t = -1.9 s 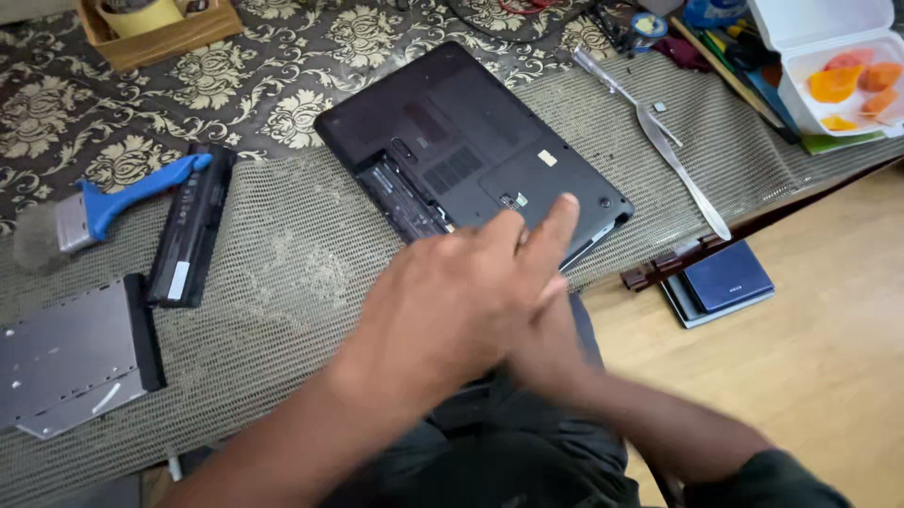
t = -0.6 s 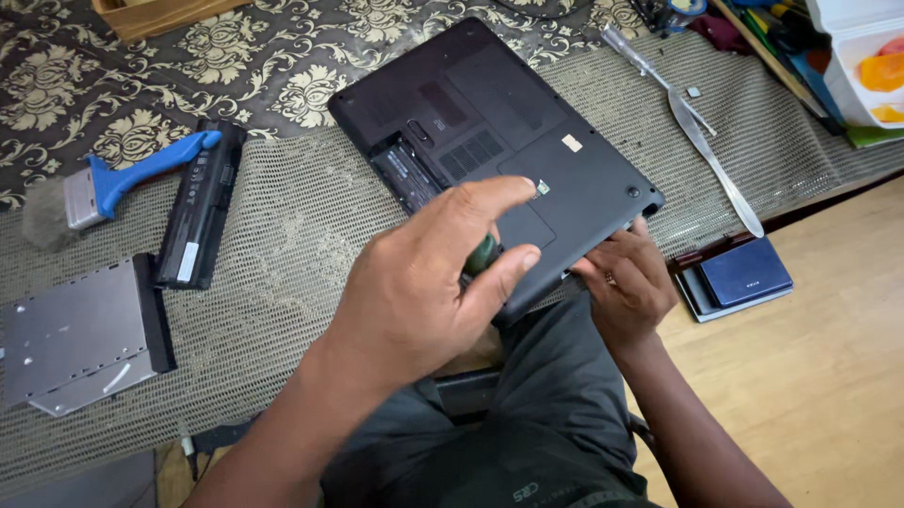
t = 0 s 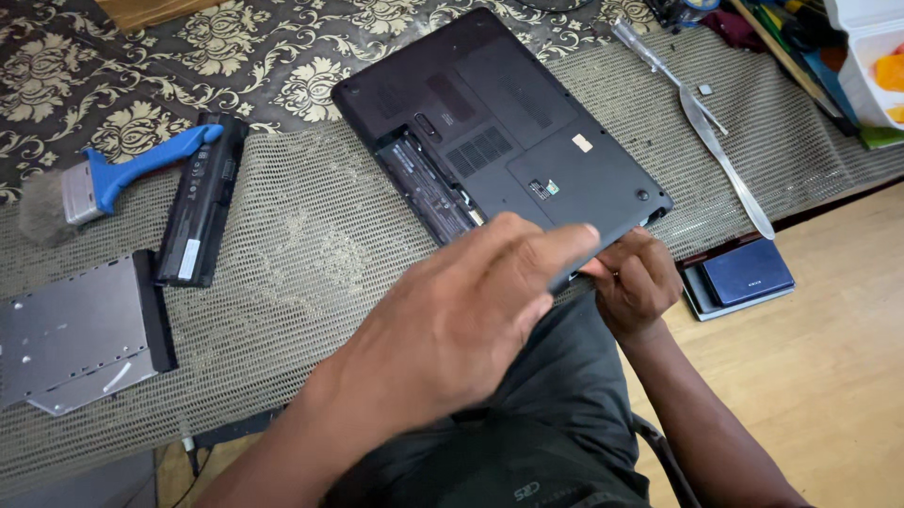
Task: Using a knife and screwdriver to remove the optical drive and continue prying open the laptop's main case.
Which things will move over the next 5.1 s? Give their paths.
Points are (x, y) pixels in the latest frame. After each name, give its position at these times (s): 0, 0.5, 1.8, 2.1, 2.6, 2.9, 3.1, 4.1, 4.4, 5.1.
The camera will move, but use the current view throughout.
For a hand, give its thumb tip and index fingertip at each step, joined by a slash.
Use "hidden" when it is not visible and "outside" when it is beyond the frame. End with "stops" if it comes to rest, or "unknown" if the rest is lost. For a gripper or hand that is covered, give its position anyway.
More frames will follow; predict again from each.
green-handled screwdriver: (511, 274) (525, 280) hidden (611, 277) (600, 277) (593, 277) (581, 273) (548, 241) (631, 327) (545, 237)
left hand: (547, 301)/(580, 239) (561, 264)/(524, 251) (564, 318)/(570, 308) (609, 299)/(644, 219) (563, 314)/(621, 301) (574, 294)/(602, 257) (578, 290)/(583, 256) (560, 247)/(556, 188) (591, 319)/(622, 283) (560, 241)/(548, 185)
right hand: (591, 269)/(613, 269) (589, 265)/(608, 262) (554, 299)/(584, 248) (601, 268)/(589, 252) (527, 316)/(588, 256) (528, 313)/(597, 267) (530, 310)/(595, 258) (519, 327)/(592, 261) (540, 331)/(593, 263) (519, 330)/(592, 264)

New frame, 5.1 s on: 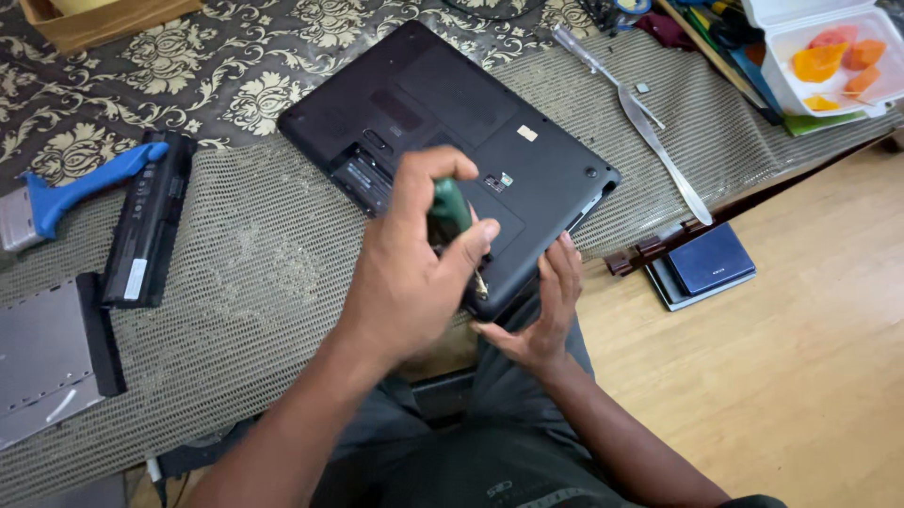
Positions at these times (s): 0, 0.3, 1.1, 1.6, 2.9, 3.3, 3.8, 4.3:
black laptop: (448, 148) (451, 155) (416, 153) (415, 161) (425, 121) (427, 120) (434, 123) (445, 119)
green-handled screwdriver: (458, 226) (532, 296) (269, 208) (307, 328) (311, 272) stops
left hand: (488, 231)/(473, 179) (521, 326)/(585, 294) (280, 187)/(228, 145) (352, 326)/(326, 333) (416, 217)/(388, 165) (419, 228)/(361, 142) (406, 261)/(385, 212) (708, 228)/(723, 199)
right hand: (474, 326)/(540, 256) (528, 265)/(516, 233) (461, 270)/(483, 286) (466, 265)/(497, 267) (502, 153)/(552, 149) (504, 136)/(556, 139) (502, 179)/(549, 170) (509, 175)/(537, 168)

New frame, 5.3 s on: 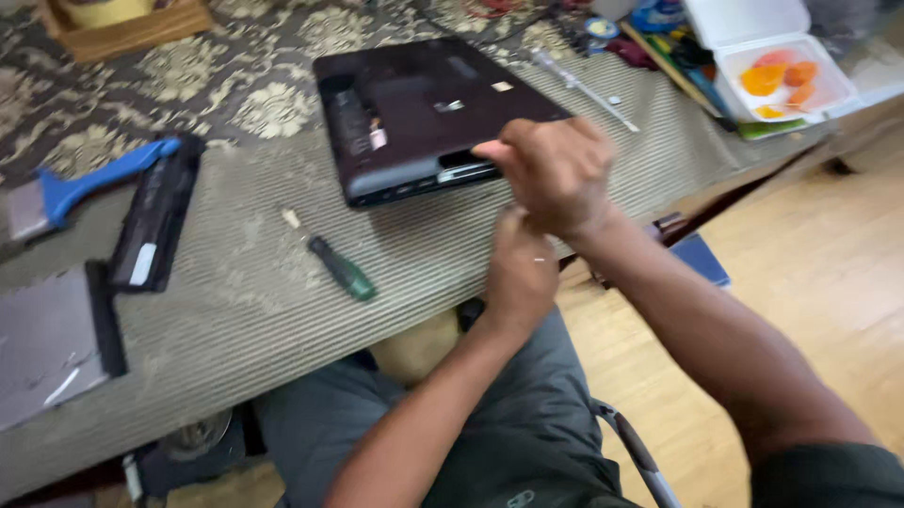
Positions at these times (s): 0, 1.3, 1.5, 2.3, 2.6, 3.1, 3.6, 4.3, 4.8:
black laptop: (431, 104) (425, 131) (425, 134) (424, 130) (423, 125) (425, 129) (426, 125) (420, 127) (428, 135)
silver table knife: hidden (398, 337) (407, 334) (421, 322) (419, 319) (414, 319) (412, 331) (379, 349) (403, 356)
left hand: (541, 246)/(549, 247) (395, 406)/(415, 385) (405, 399)/(418, 382) (433, 358)/(451, 335) (431, 358)/(433, 337) (427, 358)/(427, 329) (424, 362)/(438, 338) (402, 376)/(422, 347) (416, 357)/(438, 337)
right hand: (483, 145)/(503, 141) (473, 223)/(504, 231) (473, 220)/(505, 230) (471, 222)/(486, 225) (468, 223)/(477, 224) (459, 248)/(450, 228) (477, 203)/(459, 224) (476, 218)/(454, 227) (485, 229)/(467, 230)

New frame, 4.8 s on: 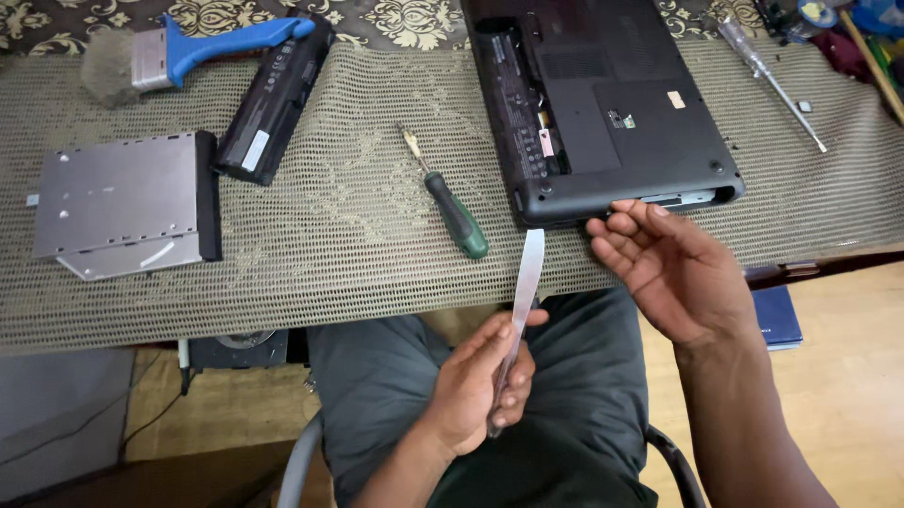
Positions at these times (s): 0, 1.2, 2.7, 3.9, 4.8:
green-handled screwdriver: (442, 193) (442, 193) (598, 154) (639, 158) hidden
silver table knife: (517, 327) (564, 325) (577, 327) stops
left hand: (516, 329)/(541, 314) (500, 274)/(475, 230) (655, 147)/(692, 69) (710, 163)/(685, 113) (646, 161)/(780, 55)
right hand: (649, 214)/(621, 209) (566, 307)/(548, 332) (581, 316)/(564, 344) stops

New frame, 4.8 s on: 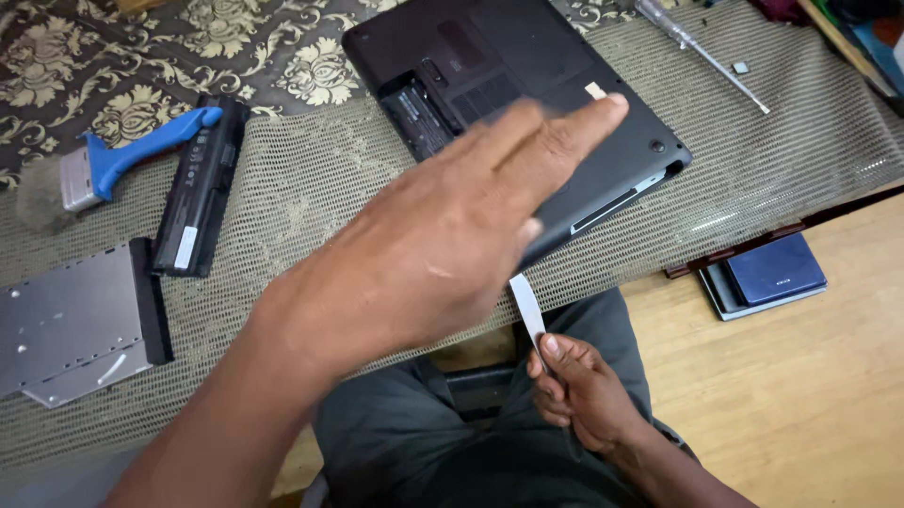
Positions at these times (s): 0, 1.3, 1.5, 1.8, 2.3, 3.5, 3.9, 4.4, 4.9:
green-handled screwdriver: hidden hidden hidden hidden (529, 190) (503, 172) (483, 166) (502, 197) (519, 187)
left hand: (515, 214)/(608, 94) (522, 212)/(611, 108) (573, 210)/(552, 129) (569, 208)/(553, 124) (554, 220)/(578, 125) (532, 196)/(552, 107) (518, 188)/(533, 82) (521, 217)/(558, 130) (522, 237)/(569, 229)

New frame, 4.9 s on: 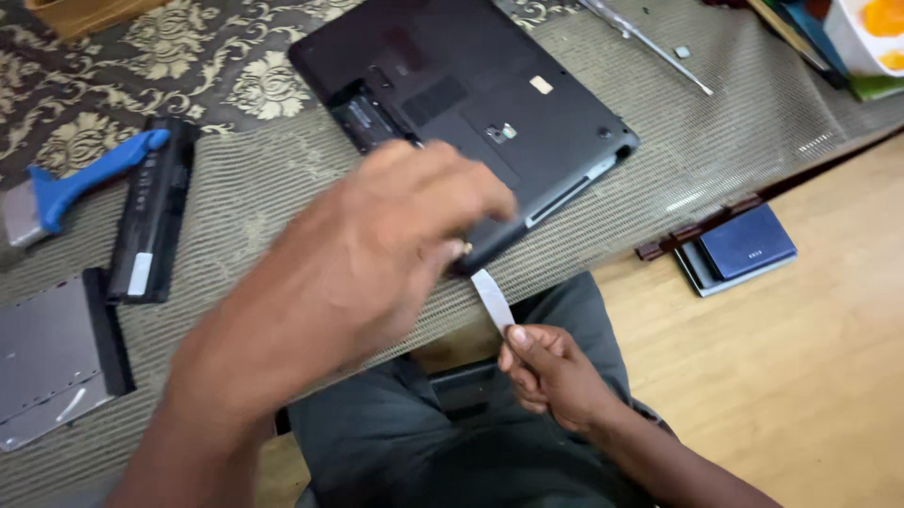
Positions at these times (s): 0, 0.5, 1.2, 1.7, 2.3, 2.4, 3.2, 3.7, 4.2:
green-handled screwdriver: (443, 192) (461, 183) (473, 185) (495, 216) (495, 216) (495, 216) (263, 230) (296, 276) (296, 276)
silver table knife: (514, 339) (516, 350) (551, 339) (562, 268) (554, 294) (554, 294) (472, 416) (519, 363) (390, 219)
left hand: (456, 240)/(500, 228) (483, 161)/(435, 130) (487, 147)/(445, 77) (511, 255)/(485, 195) (509, 243)/(470, 240) (505, 239)/(460, 248) (274, 244)/(263, 285) (374, 333)/(321, 310) (352, 272)/(351, 235)
right hand: (512, 330)/(506, 366) (510, 328)/(506, 365) (546, 349)/(542, 370) (567, 245)/(542, 216) (566, 263)/(542, 223) (564, 260)/(538, 225) (474, 401)/(443, 359) (479, 354)/(468, 380) (495, 259)/(489, 234)

